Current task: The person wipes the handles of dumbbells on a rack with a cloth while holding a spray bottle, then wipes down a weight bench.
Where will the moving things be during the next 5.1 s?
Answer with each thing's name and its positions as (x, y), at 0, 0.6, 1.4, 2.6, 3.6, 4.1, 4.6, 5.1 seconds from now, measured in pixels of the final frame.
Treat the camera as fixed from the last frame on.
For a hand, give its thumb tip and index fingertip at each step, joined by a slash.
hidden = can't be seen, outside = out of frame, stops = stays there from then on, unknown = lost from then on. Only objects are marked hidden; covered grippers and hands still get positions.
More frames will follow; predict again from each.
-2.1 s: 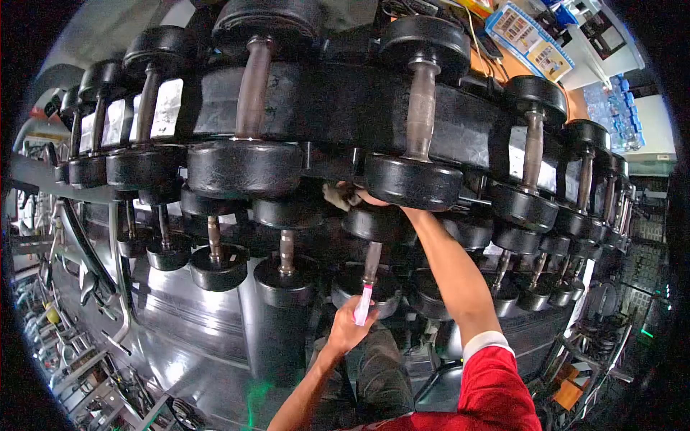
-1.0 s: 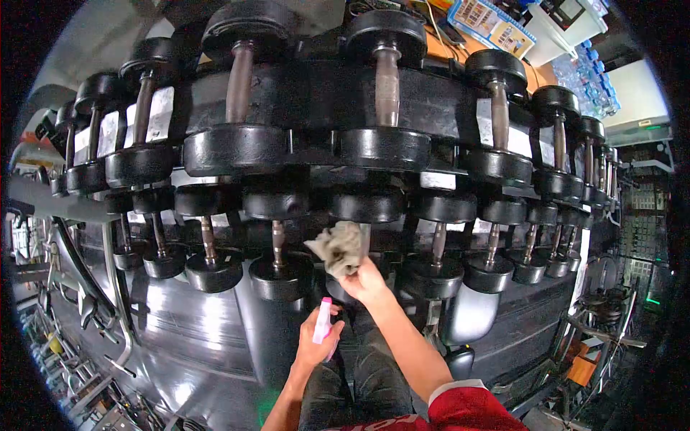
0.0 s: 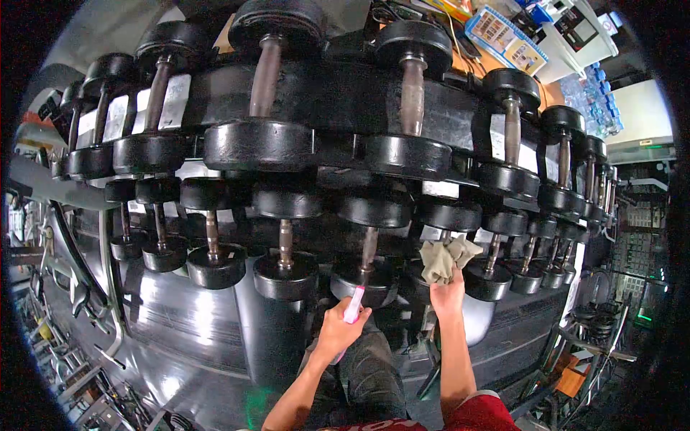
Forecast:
pink and white spray bottle: (353, 308) (344, 316) (329, 323) (319, 324) (323, 367) (338, 381) (327, 379) (323, 379)
beige cleaning cloth: (446, 259) (368, 264) (354, 284) (323, 266) (342, 294) (396, 284) (341, 285) (390, 290)
left hand: (369, 311)/(358, 310) (359, 320)/(351, 317) (347, 324)/(339, 322) (336, 328)/(332, 321) (341, 366)/(336, 361) (353, 379)/(350, 373) (343, 379)/(340, 372) (338, 378)/(336, 373)
right hand: (452, 263)/(448, 251) (381, 273)/(365, 263) (375, 281)/(359, 272) (339, 271)/(331, 264) (348, 313)/(336, 305) (395, 297)/(401, 282) (332, 306)/(329, 299) (394, 303)/(402, 287)

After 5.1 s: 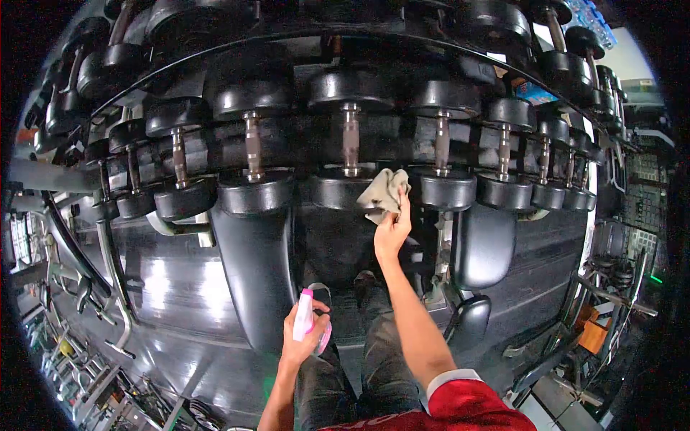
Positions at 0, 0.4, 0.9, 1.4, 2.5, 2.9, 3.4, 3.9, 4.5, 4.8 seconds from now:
pink and white spray bottle: (306, 318) (306, 321) (306, 322) (302, 332) (322, 386) outside outside (536, 373) hidden outside
beige cleaning cloth: (384, 193) (369, 217) (367, 238) (355, 223) (448, 282) (557, 348) (560, 342) (616, 255) (610, 110) (585, 65)
left hand: (326, 316)/(323, 309) (323, 321)/(320, 313) (324, 324)/(321, 315) (322, 331)/(318, 323) (354, 392)/(336, 368) outside outside (569, 356)/(580, 302) unknown
right hand: (391, 210)/(397, 188) (371, 209)/(363, 201) (378, 238)/(371, 229) (361, 220)/(357, 211) (471, 286)/(451, 269) (580, 345)/(563, 328) (582, 336)/(564, 322) (631, 248)/(616, 225) (623, 109)/(596, 75) (595, 65)/(574, 48)

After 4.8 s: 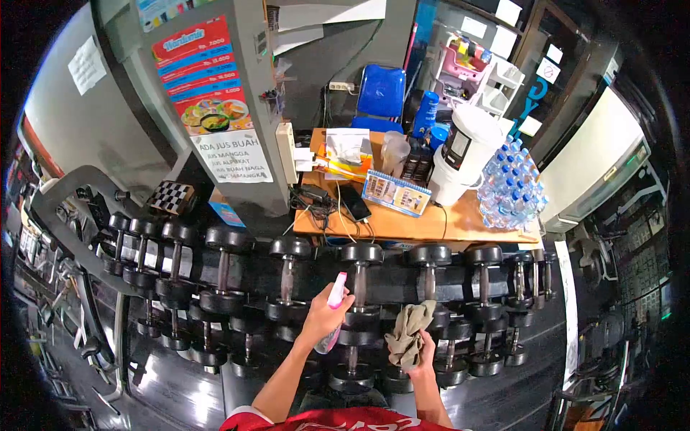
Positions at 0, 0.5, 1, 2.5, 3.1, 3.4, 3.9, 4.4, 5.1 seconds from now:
pink and white spray bottle: (335, 298) (348, 278) (358, 312) (356, 313) (341, 323) (342, 326) (344, 333) (333, 324) (337, 325)
beige cleaning cloth: (409, 334) (406, 282) (351, 250) (338, 244) (385, 283) (381, 265) (340, 270) (410, 278) (349, 278)
left hand: (352, 298)/(347, 296) (366, 271)/(361, 273) (370, 314)/(362, 309) (367, 317)/(360, 311) (354, 326)/(350, 319) (353, 333)/(348, 319) (351, 342)/(350, 316) (347, 330)/(344, 323) (350, 329)/(344, 326)
right hand: (422, 329)/(407, 322) (412, 280)/(407, 276) (334, 262)/(330, 255) (352, 243)/(347, 238) (392, 281)/(392, 271) (387, 267)/(384, 260) (352, 267)/(348, 262) (415, 279)/(407, 269) (361, 292)/(351, 276)

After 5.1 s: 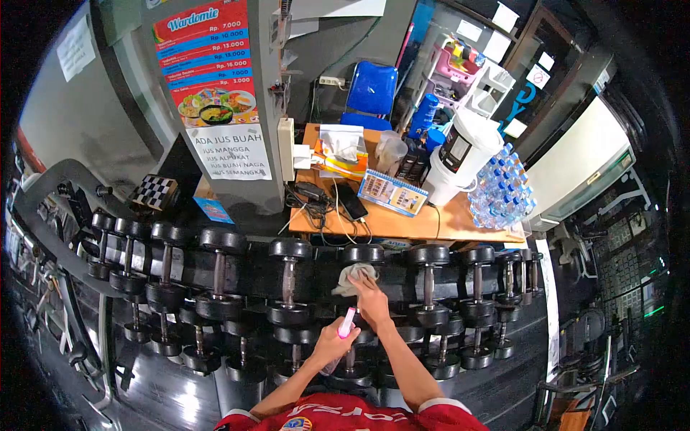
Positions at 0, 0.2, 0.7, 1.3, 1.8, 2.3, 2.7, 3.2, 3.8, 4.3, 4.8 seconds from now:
pink and white spray bottle: (345, 328) (333, 332) (350, 348) (350, 345) (351, 346) (340, 348) (343, 349) (320, 358) (313, 363) (315, 362) (300, 369)
beige cleaning cloth: (354, 279) (356, 296) (328, 314) (382, 291) (340, 304) (352, 305) (418, 329) (349, 314) (369, 317) (358, 311) (382, 309)
left hand: (358, 330)/(351, 328) (348, 335)/(342, 334) (357, 358)/(354, 349) (357, 358)/(355, 340) (357, 358)/(358, 339) (351, 354)/(347, 347) (355, 354)/(349, 352) (336, 360)/(329, 360) (329, 365)/(323, 365) (330, 364)/(326, 364) (315, 368)/(312, 367)
right hand: (365, 293)/(355, 278) (370, 303)/(359, 292) (335, 309)/(329, 302) (390, 297)/(388, 289) (354, 309)/(344, 299) (369, 308)/(361, 296) (428, 330)/(429, 322) (329, 331)/(328, 324) (378, 334)/(373, 324) (359, 327)/(352, 319) (385, 323)/(384, 314)

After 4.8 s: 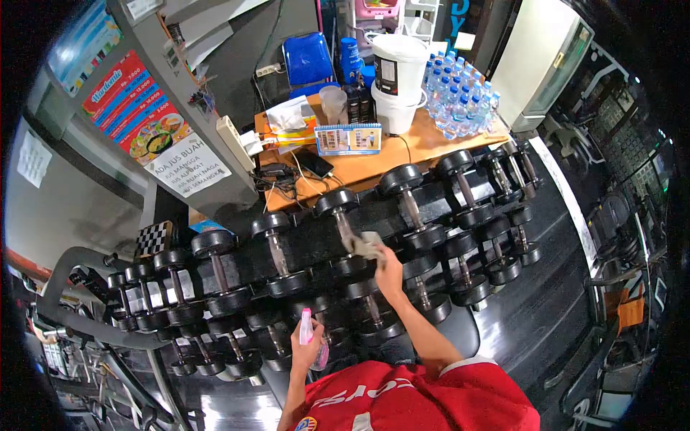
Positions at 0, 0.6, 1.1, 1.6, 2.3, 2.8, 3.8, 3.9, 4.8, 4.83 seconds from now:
pink and white spray bottle: (308, 331) (308, 335) (309, 334) (321, 336) (360, 315) (369, 312) (351, 339) (351, 338) (339, 341) (339, 342)
beige cleaning cloth: (369, 247) (373, 273) (339, 300) (362, 287) (420, 302) (377, 280) (360, 288) (351, 289) stops
left hand: (322, 326)/(319, 326) (322, 330)/(320, 331) (322, 329)/(320, 329) (338, 336)/(329, 327) (369, 311)/(364, 312) (378, 308)/(375, 312) (361, 335)/(358, 336) (361, 333)/(358, 334) (349, 337)/(346, 337) (350, 337)/(346, 337)
right hand: (378, 260)/(372, 251) (376, 272)/(376, 264) (345, 288)/(336, 284) (371, 282)/(359, 278) (434, 296)/(416, 289) (383, 285)/(377, 276) (376, 288)/(364, 280) (369, 288)/(355, 283) (369, 265)/(367, 263) (367, 266)/(365, 264)

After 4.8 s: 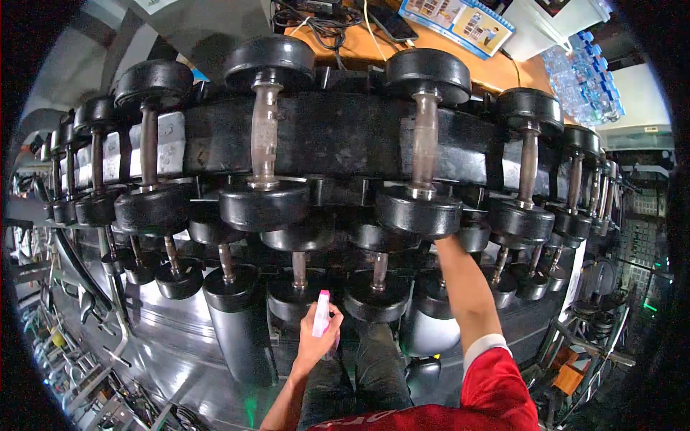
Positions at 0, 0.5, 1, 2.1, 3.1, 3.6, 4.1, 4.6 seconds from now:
pink and white spray bottle: (321, 316) (336, 333) (349, 355) (305, 367) (341, 361) (351, 361) (364, 342) (370, 333)
beige cleaning cloth: (369, 235) (369, 234) (408, 256) (387, 267) (380, 246) (382, 239) (432, 261) (403, 271)
left hand: (341, 314)/(334, 312) (354, 330)/(348, 328) (364, 351)/(358, 348) (322, 369)/(317, 364) (357, 363)/(352, 357) (367, 362)/(360, 355) (378, 346)/(369, 342) (385, 337)/(376, 334)
right hand: (405, 207)/(401, 201) (391, 235)/(377, 229) (413, 252)/(407, 244) (423, 266)/(415, 256) (400, 253)/(389, 234) (394, 254)/(387, 236) (441, 263)/(447, 249) (407, 272)/(411, 262)

